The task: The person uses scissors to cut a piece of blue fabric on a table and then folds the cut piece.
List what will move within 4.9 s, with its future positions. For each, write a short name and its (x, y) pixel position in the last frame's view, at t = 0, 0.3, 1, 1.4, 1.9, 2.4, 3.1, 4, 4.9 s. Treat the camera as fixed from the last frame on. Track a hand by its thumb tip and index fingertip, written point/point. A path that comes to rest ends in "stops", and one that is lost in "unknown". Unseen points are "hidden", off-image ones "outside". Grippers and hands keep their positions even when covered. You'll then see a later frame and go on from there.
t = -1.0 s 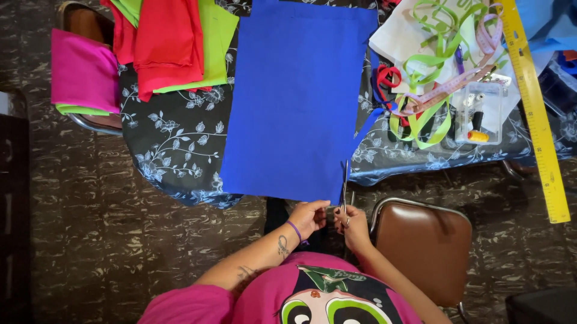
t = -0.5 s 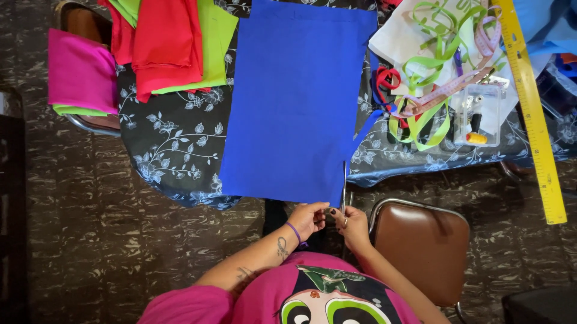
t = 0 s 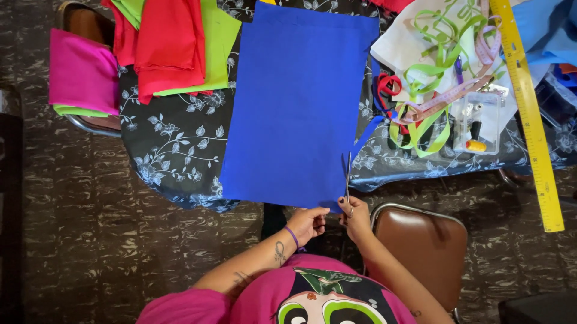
metal scissors: (348, 185) (347, 184) (349, 169) (347, 170) (348, 155) (349, 151) (348, 145) (350, 133) (348, 120)
left hand: (330, 211)/(323, 213) (330, 211)/(323, 214) (331, 212)/(324, 215) (329, 211)/(322, 215) (328, 213)/(321, 216) (327, 212)/(322, 215) (326, 214)/(322, 217) (324, 218)/(319, 222) (318, 218)/(305, 222)
right hand: (338, 195)/(339, 203) (336, 194)/(338, 202) (336, 178)/(337, 186) (336, 180)/(339, 189) (334, 160)/(335, 171) (336, 163)/(342, 174) (335, 155)/(339, 164) (337, 143)/(341, 154) (337, 128)/(348, 142)

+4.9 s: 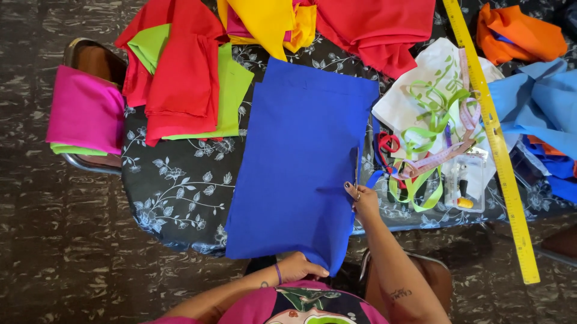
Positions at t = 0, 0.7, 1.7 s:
metal scissors: (356, 176) (357, 167) (359, 157)
left hand: (329, 274)/(317, 278) (325, 276)/(316, 277) (316, 281)/(316, 278)
right hand: (345, 182)/(355, 196) (346, 174)/(359, 189) (348, 163)/(362, 179)

